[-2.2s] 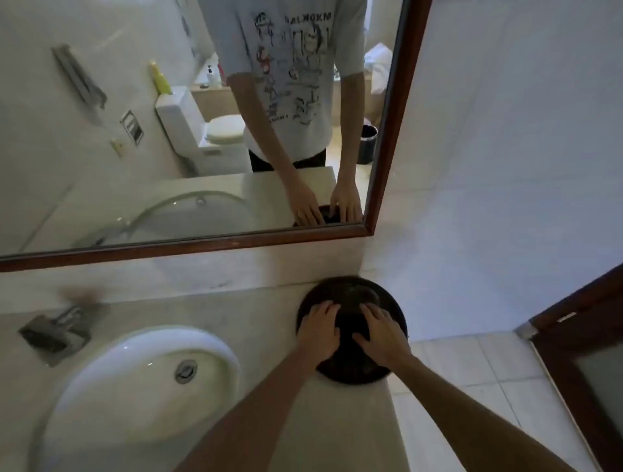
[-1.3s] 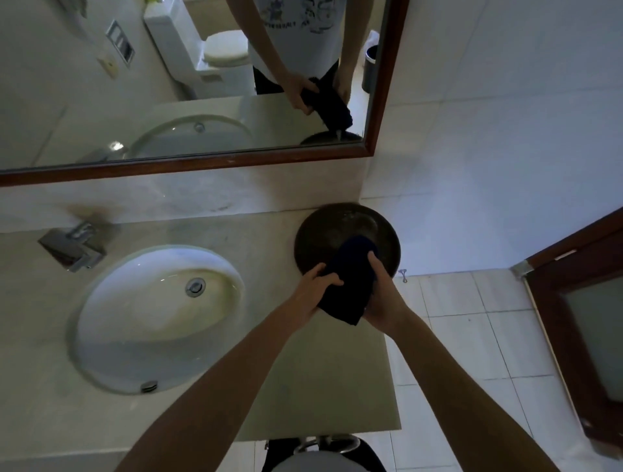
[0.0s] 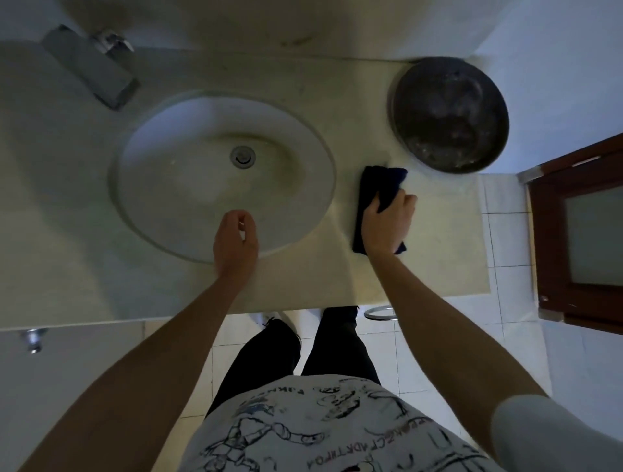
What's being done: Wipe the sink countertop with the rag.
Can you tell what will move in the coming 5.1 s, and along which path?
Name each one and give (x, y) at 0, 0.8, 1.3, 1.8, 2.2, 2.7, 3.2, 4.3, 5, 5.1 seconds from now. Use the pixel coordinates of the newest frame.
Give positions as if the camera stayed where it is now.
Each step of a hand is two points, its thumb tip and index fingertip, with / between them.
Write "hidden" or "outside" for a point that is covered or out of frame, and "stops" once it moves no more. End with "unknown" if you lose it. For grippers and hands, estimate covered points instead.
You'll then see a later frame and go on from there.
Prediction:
dark blue rag: (378, 206) (469, 237) (449, 255) (247, 227) (360, 210) (299, 243) (268, 108) (324, 108) (334, 65) (328, 68)
left hand: (245, 219)/(248, 223) (253, 217)/(251, 237) (255, 216)/(252, 236) (199, 196)/(218, 200) (231, 215)/(236, 221) (224, 218)/(230, 225) (232, 216)/(229, 218) (235, 216)/(232, 222) (235, 218)/(233, 228) (235, 219)/(234, 228)
right hand: (380, 198)/(389, 200) (475, 220)/(479, 214) (454, 246)/(459, 248) (252, 226)/(257, 222) (366, 194)/(371, 191) (298, 230)/(307, 228) (270, 82)/(281, 85) (329, 74)/(344, 89) (354, 85)/(368, 41) (356, 70)/(353, 25)

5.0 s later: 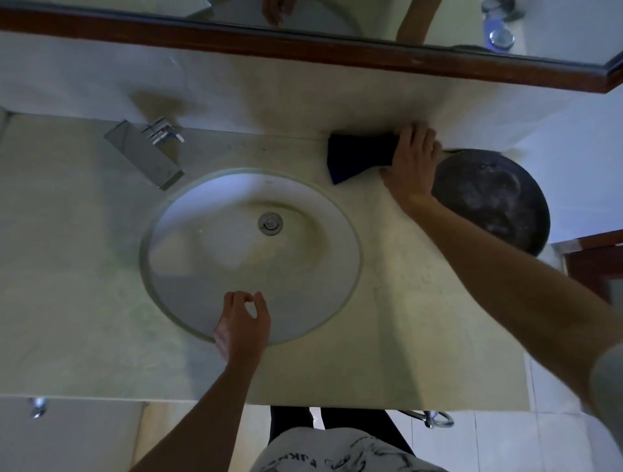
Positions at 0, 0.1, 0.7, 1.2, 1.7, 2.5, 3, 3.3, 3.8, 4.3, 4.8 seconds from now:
dark blue rag: (368, 154) (362, 156) (373, 168) (335, 275) (341, 160) (327, 321) (334, 324) (335, 350) (255, 325) (313, 280) (297, 261)
left hand: (255, 296)/(252, 305) (255, 296)/(253, 305) (256, 295)/(253, 304) (256, 295)/(254, 305) (255, 295)/(254, 306) (248, 290)/(256, 310) (203, 285)/(227, 298) (215, 295)/(238, 303) (210, 278)/(226, 288) (325, 292)/(304, 269) (298, 251)/(297, 254)
right hand: (387, 172)/(404, 136) (390, 160)/(390, 121) (387, 192)/(385, 159) (338, 288)/(343, 270) (360, 173)/(352, 146) (319, 341)/(338, 326) (329, 340)/(345, 324) (323, 369)/(340, 356) (251, 329)/(251, 317) (319, 267)/(317, 262) (309, 217)/(283, 235)

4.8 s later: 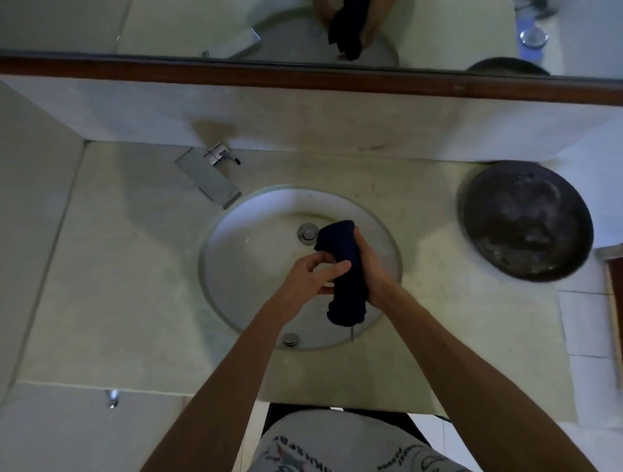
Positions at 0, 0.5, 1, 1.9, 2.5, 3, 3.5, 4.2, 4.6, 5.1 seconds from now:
dark blue rag: (344, 272) (329, 222) (305, 167) (409, 179) (401, 189) (402, 315) (541, 295) (420, 357) (331, 360) (528, 388)
left hand: (346, 264)/(344, 266) (323, 215)/(327, 220) (282, 213)/(285, 202) (323, 274)/(333, 270) (332, 292)/(342, 289) (328, 312)/(332, 312) (329, 315)/(332, 321) (322, 309)/(330, 317) (289, 285)/(300, 296) (318, 299)/(331, 320)
right hand: (353, 231)/(328, 247) (310, 246)/(317, 208) (302, 174)/(312, 165) (411, 171)/(424, 177) (403, 196)/(411, 185) (410, 333)/(407, 310) (537, 319)/(558, 305) (395, 352)/(419, 348) (332, 343)/(344, 346) (523, 384)/(542, 378)

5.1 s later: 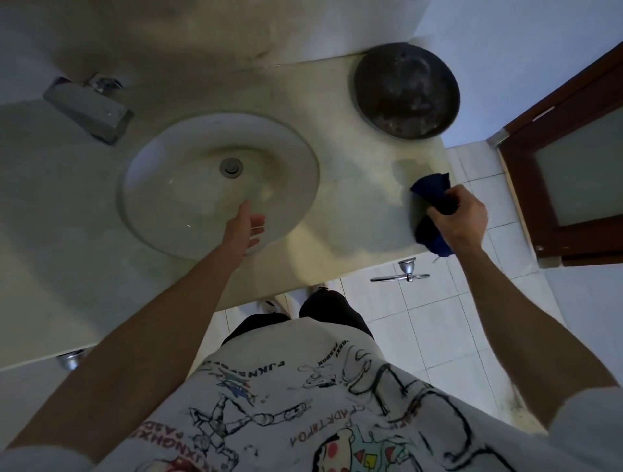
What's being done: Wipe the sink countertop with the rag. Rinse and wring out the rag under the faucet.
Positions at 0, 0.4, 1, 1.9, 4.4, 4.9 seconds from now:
dark blue rag: (433, 212) (311, 238) (191, 169) (156, 160) hidden hidden
left hand: (249, 203)/(267, 220) (244, 205)/(261, 220) (218, 161)/(203, 156) (169, 148)/(156, 149) unknown
right hand: (428, 210)/(441, 201) (291, 242)/(305, 233) (202, 185)/(196, 168) (103, 78)/(105, 77) unknown

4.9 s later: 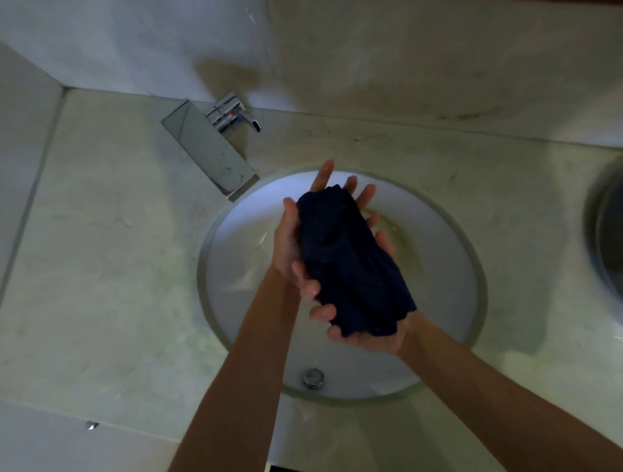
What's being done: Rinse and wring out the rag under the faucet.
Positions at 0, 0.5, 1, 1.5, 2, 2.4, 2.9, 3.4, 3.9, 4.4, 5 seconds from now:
dark blue rag: hidden (325, 255) (336, 274) (325, 279) (343, 268) (347, 264) (348, 288) (336, 269) (340, 278) (348, 297) (391, 248)

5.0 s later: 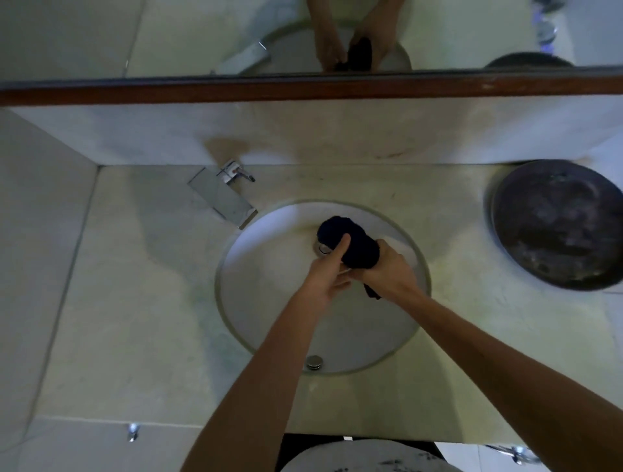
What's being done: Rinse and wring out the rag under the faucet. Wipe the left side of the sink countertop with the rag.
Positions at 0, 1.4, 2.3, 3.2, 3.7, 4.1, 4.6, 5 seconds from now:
dark blue rag: (354, 249) (265, 282) (273, 294) (310, 290) (238, 271) (134, 274) (113, 200) (137, 202)
left hand: (351, 237)/(347, 254) (241, 243)/(259, 221) (258, 259)/(281, 256) (286, 228)/(294, 222) (159, 244)/(174, 269) (69, 252)/(84, 274) (78, 195)/(77, 183) (139, 182)/(113, 177)
right hand: (349, 271)/(364, 259) (266, 253)/(255, 237) (314, 273)/(304, 246) (348, 283)/(331, 236) (257, 243)/(261, 240) (147, 249)/(160, 239) (117, 150)/(134, 129) (197, 200)/(200, 177)

